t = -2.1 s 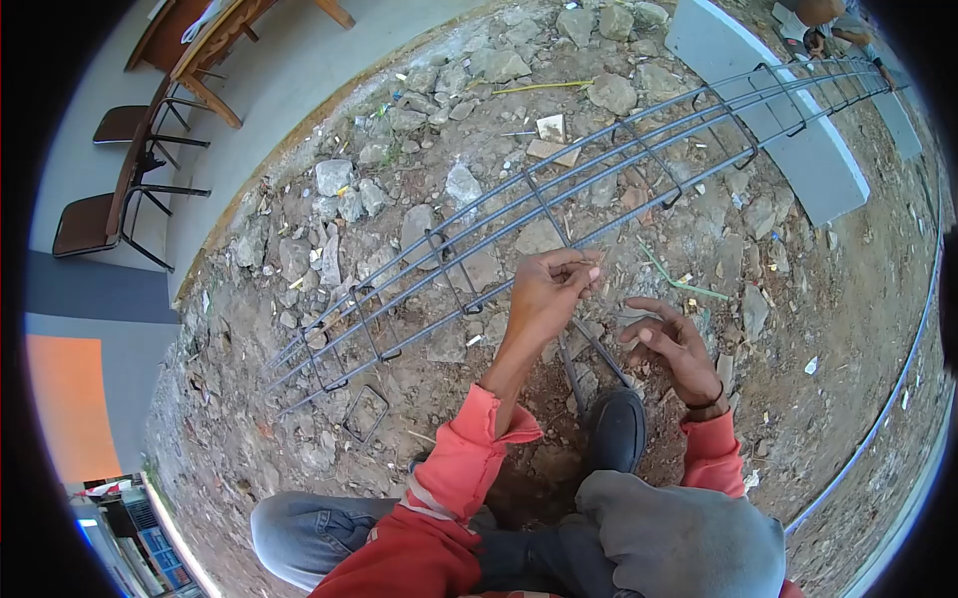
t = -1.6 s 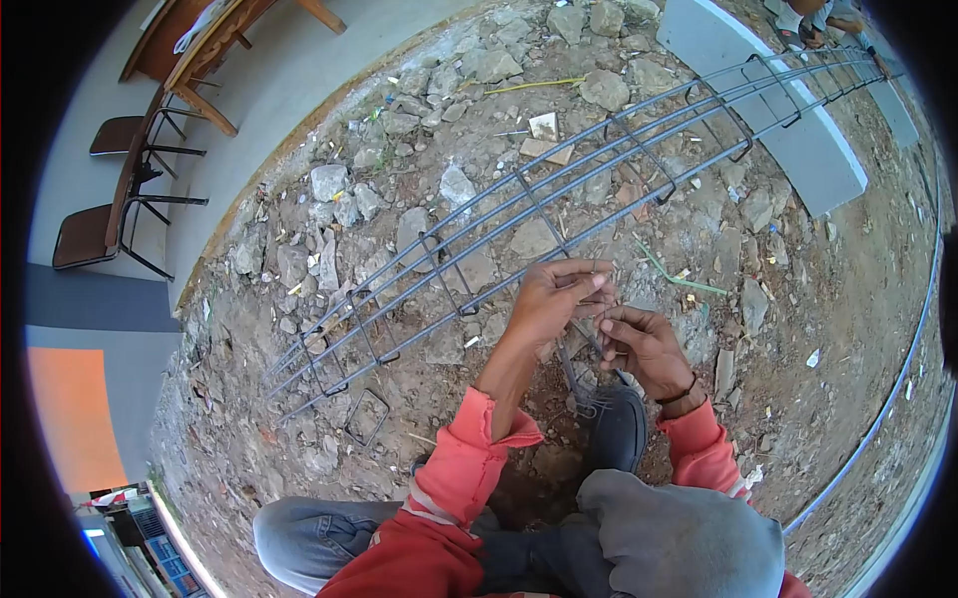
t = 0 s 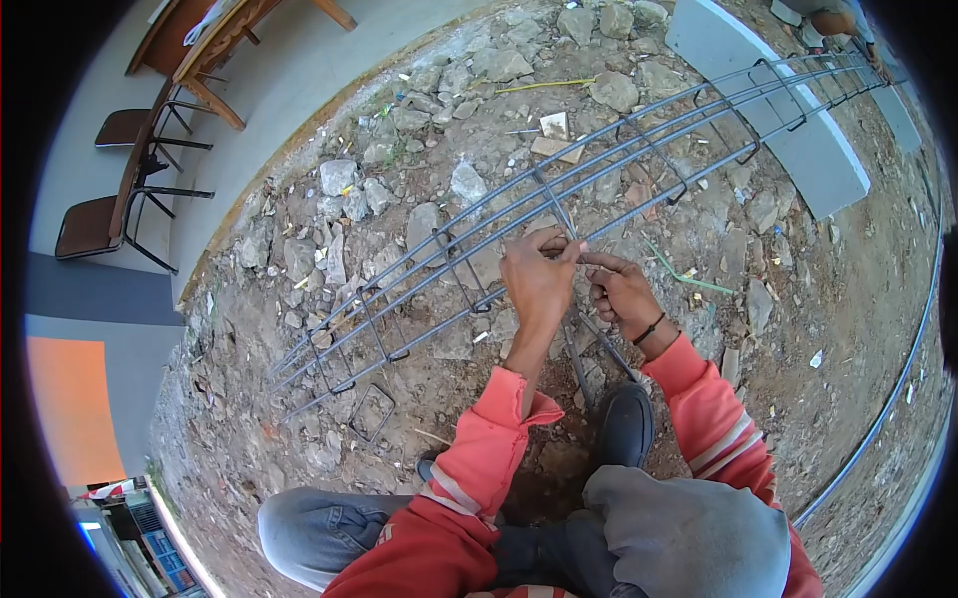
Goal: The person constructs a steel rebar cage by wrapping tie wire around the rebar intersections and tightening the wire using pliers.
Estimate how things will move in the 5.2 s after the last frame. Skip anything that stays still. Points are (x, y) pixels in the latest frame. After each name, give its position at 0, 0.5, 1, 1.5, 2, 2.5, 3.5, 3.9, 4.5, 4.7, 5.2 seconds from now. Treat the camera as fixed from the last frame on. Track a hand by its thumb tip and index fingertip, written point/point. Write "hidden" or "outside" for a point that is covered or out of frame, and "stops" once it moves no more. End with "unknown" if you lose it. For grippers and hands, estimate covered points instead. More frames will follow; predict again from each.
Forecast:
long steel pliers: (588, 344) (588, 344) (588, 344) (588, 344) (588, 344) (588, 344) (588, 344) (588, 344) (588, 344) (588, 344) (571, 355)
thin tie wire: (578, 256) (592, 263) (572, 231) (577, 229) (574, 223) (589, 242) (587, 260) (582, 283) (591, 276) (580, 253) hidden
left hand: (579, 244)/(561, 236) (576, 244)/(563, 240) (576, 252)/(569, 244) (583, 251)/(570, 243) (581, 251)/(569, 246) (582, 252)/(571, 246) (580, 255)/(574, 250) (579, 274)/(578, 258) (593, 262)/(574, 240) (575, 230)/(544, 216) (576, 214)/(583, 222)
right hand: (591, 275)/(577, 259) (605, 281)/(604, 281) (578, 221)/(587, 211) (584, 214)/(581, 192) (591, 204)/(574, 193) (603, 217)/(608, 207) (595, 260)/(598, 252) (586, 296)/(601, 298) (605, 274)/(593, 293) (627, 290)/(621, 289) (563, 361)/(588, 331)

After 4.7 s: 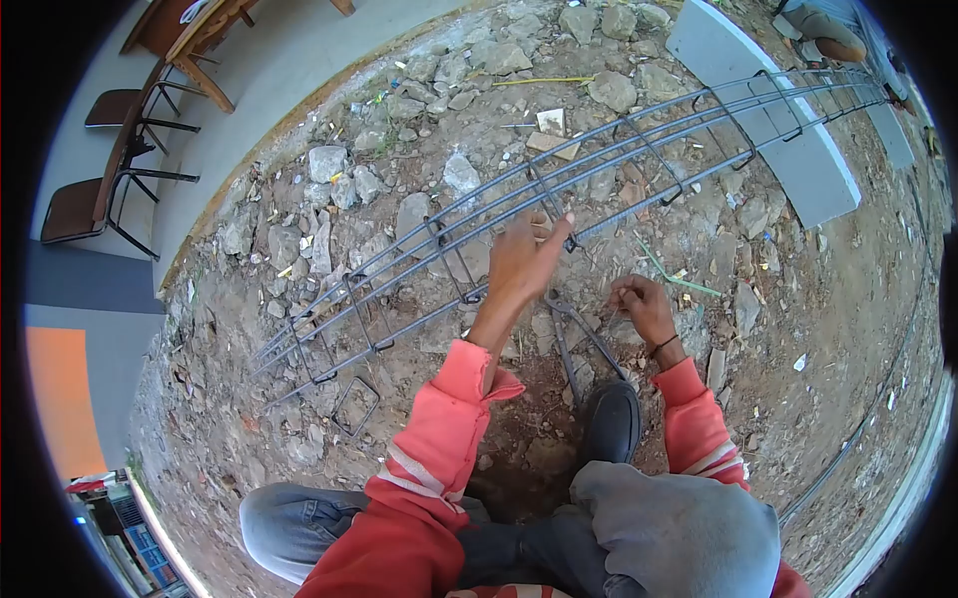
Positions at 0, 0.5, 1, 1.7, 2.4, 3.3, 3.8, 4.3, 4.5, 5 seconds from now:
long steel pliers: (578, 338) (556, 359) (448, 422) (596, 279) (583, 259) (580, 279) (550, 332) (556, 322) (543, 334) (583, 302)
left hand: (573, 226)/(541, 210) (572, 211)/(578, 219) (591, 205)/(586, 215) (584, 200)/(586, 206) (575, 200)/(578, 219) (572, 204)/(570, 228) stops
right hand: (618, 288)/(613, 287) (553, 357)/(579, 328) (532, 377)/(526, 378) (668, 278)/(655, 258) (649, 261)/(636, 229) (632, 268)/(630, 255) (598, 316)/(598, 313) (615, 326)/(624, 309) (614, 352)/(607, 332) (648, 319)/(657, 306)

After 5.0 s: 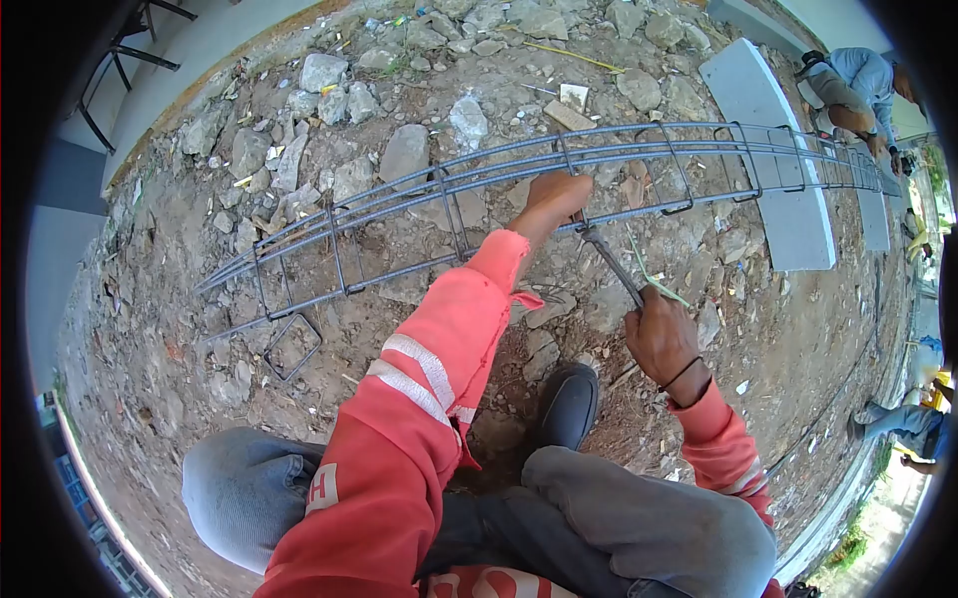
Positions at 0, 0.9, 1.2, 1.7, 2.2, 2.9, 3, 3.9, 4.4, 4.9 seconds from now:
long steel pliers: (626, 281) (608, 297) (601, 288) (612, 288) (627, 283) (638, 338) (652, 342) hidden hidden (627, 324)
thin tie wire: (582, 226) (588, 230) (581, 224) (584, 231) (589, 225) (635, 248) (647, 251) (723, 163) hidden (765, 53)
left hand: (580, 187)/(576, 201) (570, 183)/(570, 190) (571, 182)/(572, 192) (583, 190)/(577, 206) (598, 179)/(588, 194) (629, 253)/(685, 267) (638, 254)/(680, 284) (719, 123)/(746, 151) unknown
right hand: (639, 312)/(648, 302) (595, 334)/(599, 344) (599, 330)/(608, 309) (603, 325)/(625, 341) (625, 330)/(626, 327) (654, 419)/(608, 411) (667, 416)/(607, 400) (691, 211)/(677, 180) unknown

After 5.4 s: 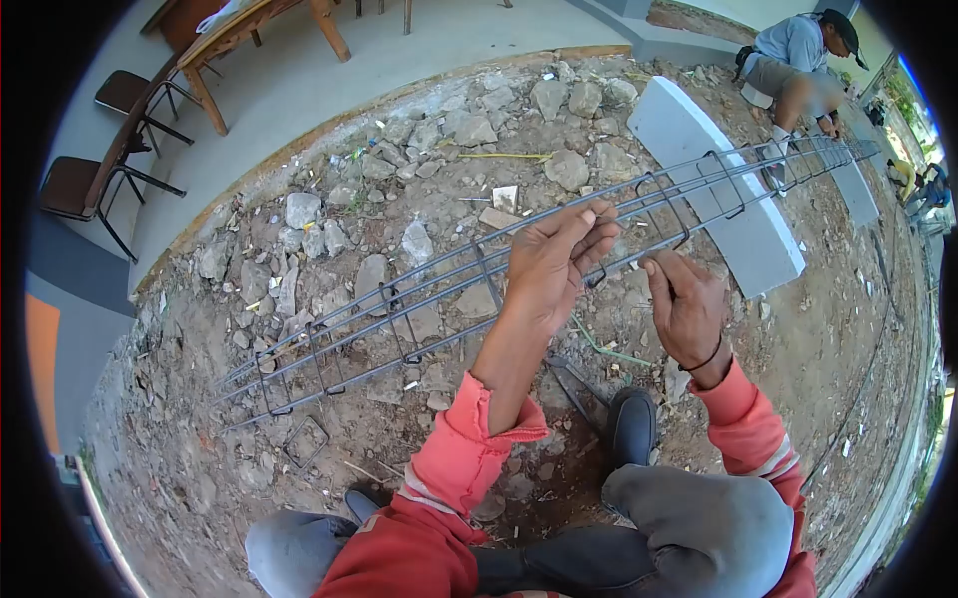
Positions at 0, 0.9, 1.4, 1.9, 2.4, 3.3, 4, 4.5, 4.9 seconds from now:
thin tie wire: (632, 251) (578, 268) (566, 200) (573, 201) (579, 201) (562, 202) (604, 282) (608, 278) (611, 278)
left hand: (588, 213)/(600, 204) (552, 250)/(558, 244) (564, 197)/(551, 187) (568, 202)/(565, 197) (579, 200)/(572, 196) (559, 200)/(546, 203) (607, 270)/(594, 272) (608, 269)/(589, 257) (607, 269)/(593, 263)
right hand: (652, 260)/(652, 261) (589, 325)/(591, 311) (636, 302)/(638, 314) (604, 277)/(605, 266) (650, 252)/(657, 246) (671, 274)/(660, 288) (611, 284)/(592, 297) (598, 311)/(608, 301) (624, 289)/(622, 293)

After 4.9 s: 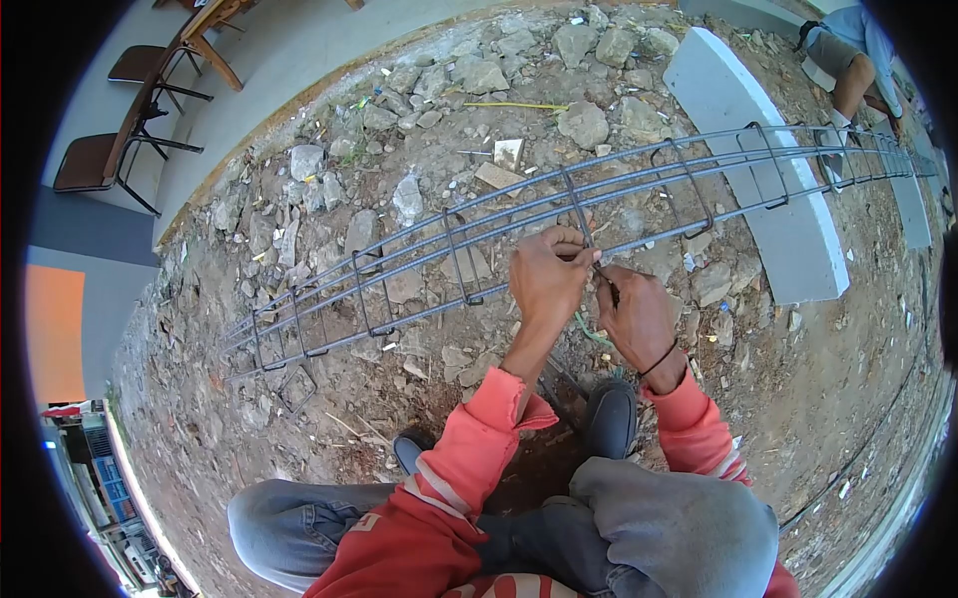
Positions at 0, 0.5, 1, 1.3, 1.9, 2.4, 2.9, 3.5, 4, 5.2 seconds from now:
thin tie wire: (597, 266) (596, 251) (592, 242) (591, 243) (595, 252) (604, 260) (599, 278) (602, 255) (595, 261) hidden
left hand: (595, 254)/(580, 243) (589, 251)/(583, 244) (595, 260)/(587, 244) (590, 262)/(582, 248) (594, 261)/(581, 245) (593, 264)/(583, 251) (587, 268)/(587, 258) (599, 270)/(588, 255) (597, 249)/(576, 231) (603, 216)/(598, 233)
right hand: (609, 283)/(608, 286) (613, 260)/(616, 253) (606, 243)/(600, 228) (603, 249)/(597, 230) (604, 258)/(594, 233) (617, 265)/(618, 255) (610, 300)/(614, 298) (601, 249)/(607, 247) (622, 293)/(618, 295) (555, 393)/(565, 367)

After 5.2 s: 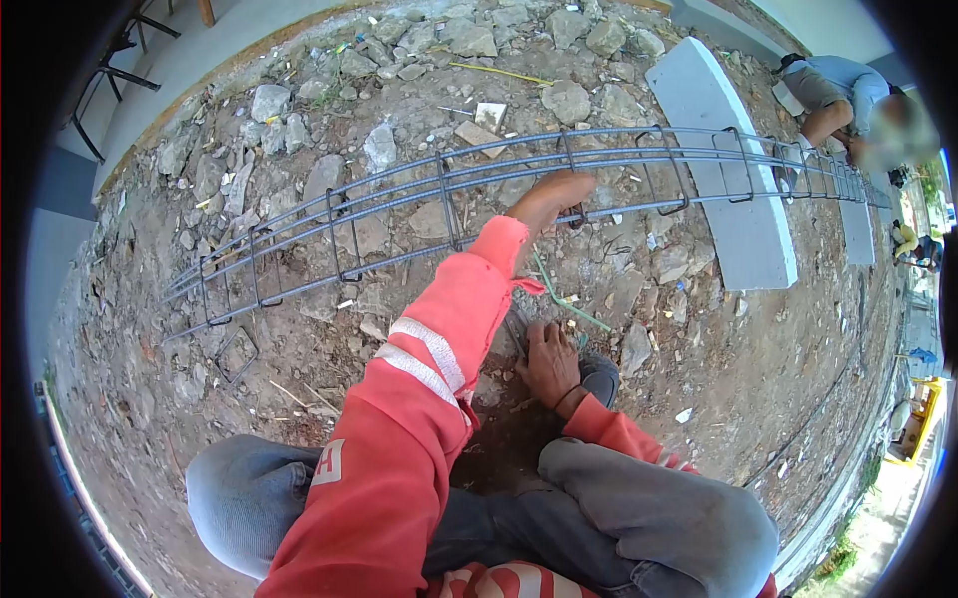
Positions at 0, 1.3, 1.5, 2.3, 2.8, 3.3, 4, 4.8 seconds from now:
long steel pliers: (528, 347) (642, 245) (629, 252) (597, 283) (603, 296) (600, 297) (614, 280) (617, 283)
right hand: (523, 357)/(535, 330) (670, 265)/(671, 248) (662, 286)/(663, 272) (602, 318)/(605, 314) (578, 336)/(582, 320) (600, 339)/(596, 324) (610, 312)/(623, 311) (626, 317)/(634, 313)

